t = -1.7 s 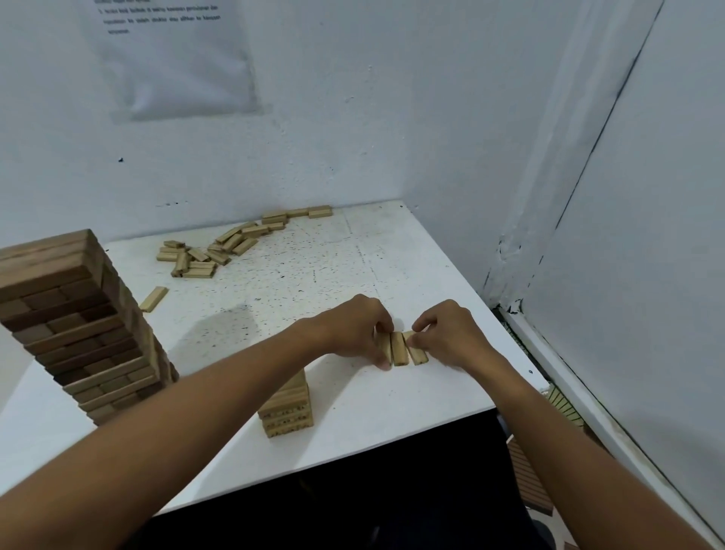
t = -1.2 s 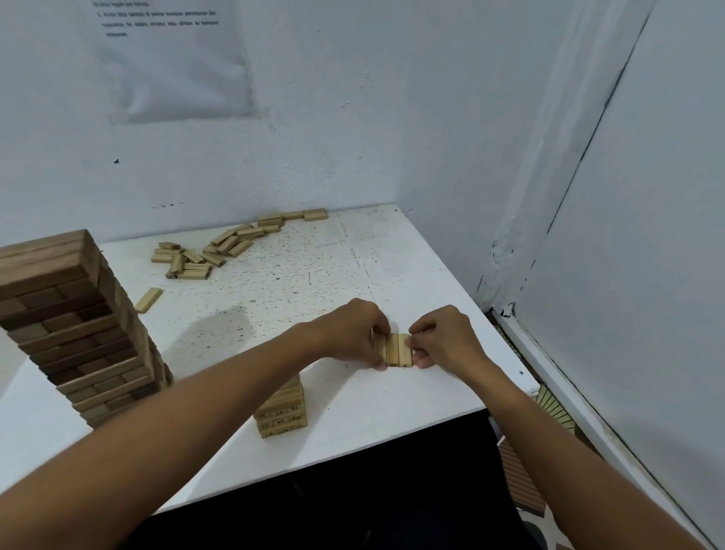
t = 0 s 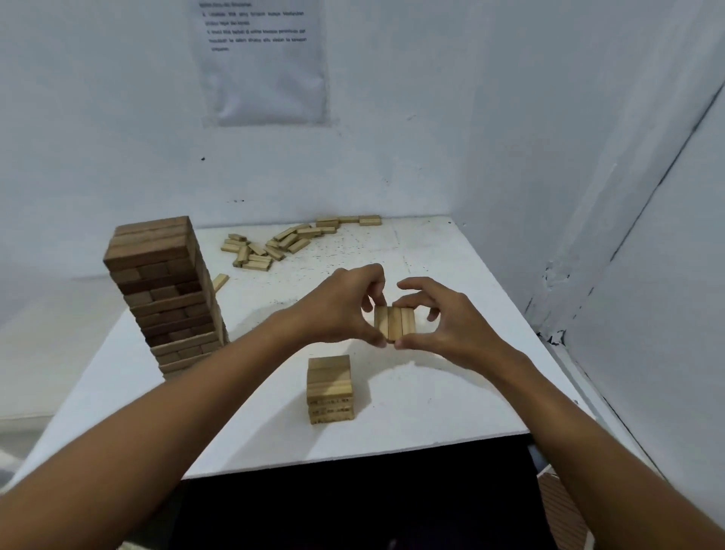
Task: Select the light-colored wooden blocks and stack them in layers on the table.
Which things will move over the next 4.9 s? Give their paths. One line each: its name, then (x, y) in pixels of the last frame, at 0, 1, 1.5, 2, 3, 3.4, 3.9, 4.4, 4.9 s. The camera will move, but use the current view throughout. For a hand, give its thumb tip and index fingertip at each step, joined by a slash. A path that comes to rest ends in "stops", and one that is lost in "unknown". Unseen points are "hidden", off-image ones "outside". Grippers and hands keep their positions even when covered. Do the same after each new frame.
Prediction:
row of three light wooden blocks: (394, 323) (327, 369) (327, 370) (327, 371) (329, 371) (329, 370) (328, 379) stops
left hand: (389, 347)/(375, 299) (319, 395)/(296, 357) (319, 397)/(300, 359) (324, 399)/(308, 351) (327, 393)/(318, 350) (330, 394)/(323, 349) (347, 328)/(338, 313) (350, 250)/(342, 245) (312, 241)/(310, 224)
right hand: (394, 346)/(396, 288) (328, 395)/(320, 331) (328, 397)/(319, 328) (340, 404)/(333, 323) (340, 400)/(334, 322) (339, 403)/(333, 324) (360, 327)/(354, 297) (378, 247)/(376, 239) (371, 228)/(368, 217)

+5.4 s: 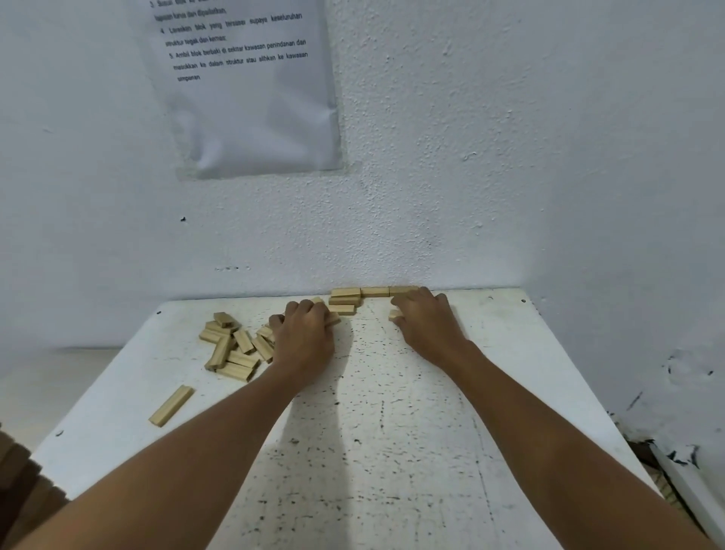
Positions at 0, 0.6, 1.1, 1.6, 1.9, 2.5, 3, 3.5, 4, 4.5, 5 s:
light wooden block: (330, 320) (382, 401) outside outside outside outside outside outside outside outside outside
light wooden block: (395, 315) (421, 342) (321, 423) (201, 416) (272, 457) outside outside outside outside outside outside
light wooden block: (172, 405) (172, 405) (172, 405) (172, 405) (165, 422) hidden hidden outside outside outside outside
left hand: (323, 321)/(323, 310) (391, 385)/(387, 375) outside outside/(234, 547) outside/(226, 533) outside outside outside outside outside outside
right hand: (394, 311)/(395, 298) (422, 341)/(408, 324) (305, 435)/(304, 425) (198, 425)/(192, 410) (175, 420)/(177, 413) (468, 541)/(462, 539) outside outside outside outside outside

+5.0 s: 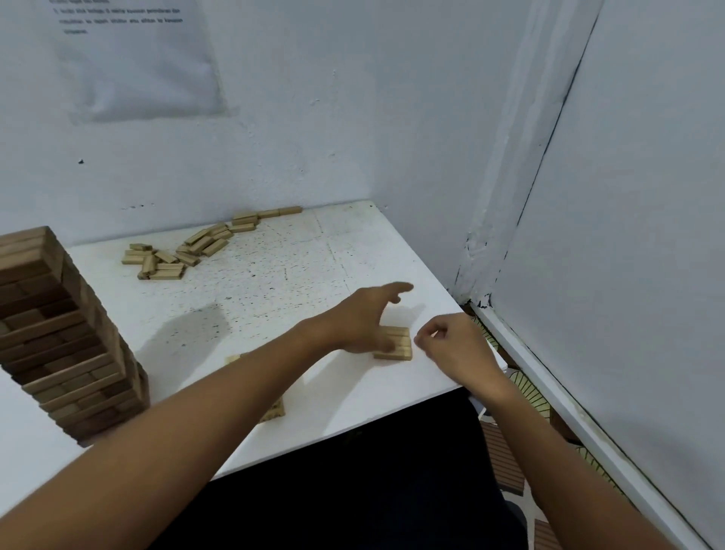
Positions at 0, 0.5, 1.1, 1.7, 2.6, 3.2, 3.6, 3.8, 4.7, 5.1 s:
light wooden block: (395, 332) (395, 332) (393, 333) (393, 333) (389, 323) (260, 321) (242, 349) (240, 352) stops
light wooden block: (399, 344) (399, 344) (393, 344) (395, 343) (391, 332) (261, 334) (243, 361) (241, 365) stops
light wooden block: (393, 355) (393, 355) (393, 355) (394, 354) (392, 341) (262, 347) (243, 374) (241, 378) (242, 383) (245, 383)
left hand: (395, 345)/(409, 285) (354, 305)/(366, 286) (357, 302)/(363, 283) (383, 346)/(385, 302) (381, 348)/(384, 315) (249, 362)/(252, 308) (232, 388)/(231, 331) (231, 392)/(231, 336) (233, 397)/(234, 344) (236, 373)/(236, 330)
right hand: (416, 337)/(416, 344) (441, 292)/(428, 277) (424, 295)/(417, 276) (412, 328)/(404, 306) (396, 350)/(392, 314) (275, 353)/(264, 309) (260, 378)/(245, 332) (259, 381)/(243, 336) (259, 386)/(244, 339) (262, 360)/(252, 326)

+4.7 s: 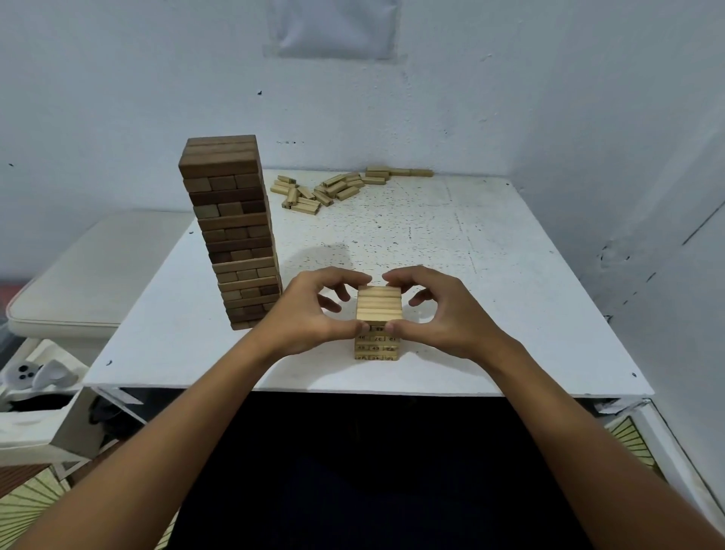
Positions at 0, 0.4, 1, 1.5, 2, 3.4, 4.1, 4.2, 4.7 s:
light wooden block: (377, 170) (377, 170) hidden hidden (381, 174) (490, 343) hidden hidden hidden
light wooden block: (400, 171) (400, 171) (400, 171) (400, 171) (397, 172) (480, 304) (497, 335) stops
light wooden block: (421, 172) (421, 172) hidden hidden hidden hidden (527, 349) stops
left hand: (368, 326)/(374, 280) (378, 304)/(377, 268) (412, 186)/(406, 175) (387, 167)/(382, 158) (388, 177)/(380, 171) (492, 346)/(492, 335) (489, 336)/(485, 351) (482, 335)/(482, 358) (488, 339)/(475, 345)
right hand: (388, 325)/(382, 278) (399, 301)/(392, 268) (435, 176)/(434, 169) (415, 181)/(409, 171) (406, 174)/(405, 171) (493, 318)/(488, 299) (519, 354)/(508, 329) (521, 353)/(510, 325) (494, 344)/(487, 326)

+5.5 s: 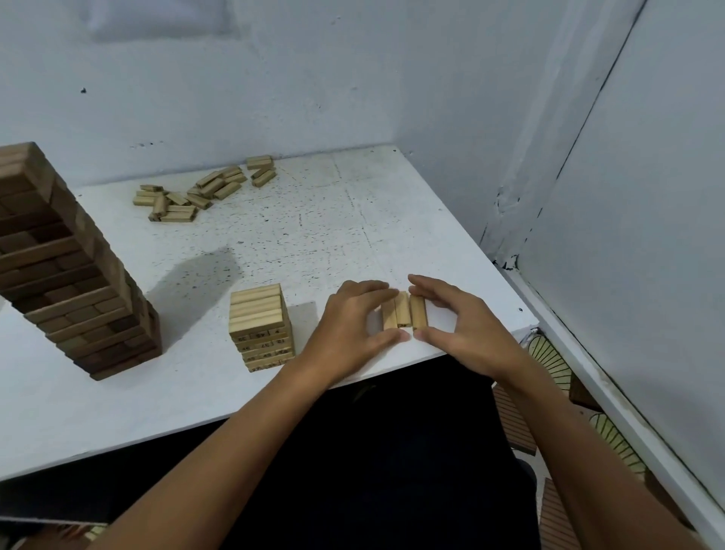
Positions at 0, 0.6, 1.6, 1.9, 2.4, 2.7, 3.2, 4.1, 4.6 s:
light wooden block: (390, 314) (389, 317) (389, 318) (391, 317) (292, 279) (241, 286) (231, 300) (235, 305) (235, 305)
light wooden block: (403, 310) (403, 317) (403, 318) (405, 317) (307, 277) (256, 284) (246, 297) (251, 301) (252, 300)
light wooden block: (418, 312) (417, 316) (417, 318) (421, 315) (327, 273) (276, 279) (267, 292) stops
left hand: (409, 332)/(396, 288) (409, 336)/(397, 277) (405, 337)/(398, 275) (408, 336)/(400, 274) (318, 303)/(299, 230) (263, 308)/(242, 237) (253, 320)/(230, 244) (255, 324)/(228, 235) (256, 325)/(231, 236)
right hand: (415, 332)/(407, 276) (416, 336)/(410, 268) (415, 342)/(411, 273) (416, 337)/(405, 272) (324, 300)/(304, 225) (271, 305)/(248, 234) (261, 317)/(233, 245) (264, 323)/(239, 248) (263, 322)/(239, 245)

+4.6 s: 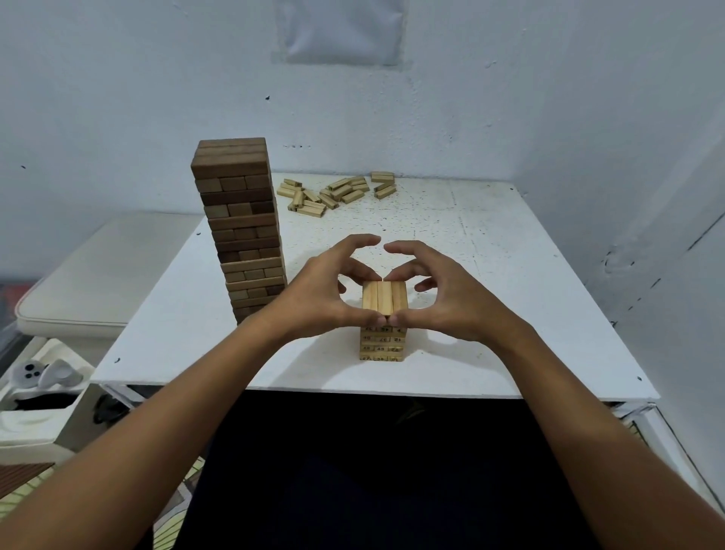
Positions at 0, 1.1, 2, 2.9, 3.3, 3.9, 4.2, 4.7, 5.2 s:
light wooden block: (352, 196) hidden (363, 196) (544, 240) (520, 286) (490, 347) (500, 345) stops
light wooden block: (385, 192) hidden (380, 200) hidden hidden (524, 345) (524, 350) stops
left hand: (383, 319)/(380, 239) (404, 190)/(395, 181) (359, 194)/(355, 196) (548, 238)/(550, 234) (492, 339)/(484, 342) (488, 360)/(495, 341) (506, 362)/(507, 324) (510, 367)/(516, 299) (508, 371)/(519, 305)
right hand: (389, 318)/(385, 248) (437, 195)/(434, 180) (388, 196)/(374, 188) (513, 270)/(523, 279) (521, 324)/(525, 334) (540, 337)/(527, 321) (526, 344)/(526, 332) (524, 373)/(525, 316) (519, 374)/(526, 317)

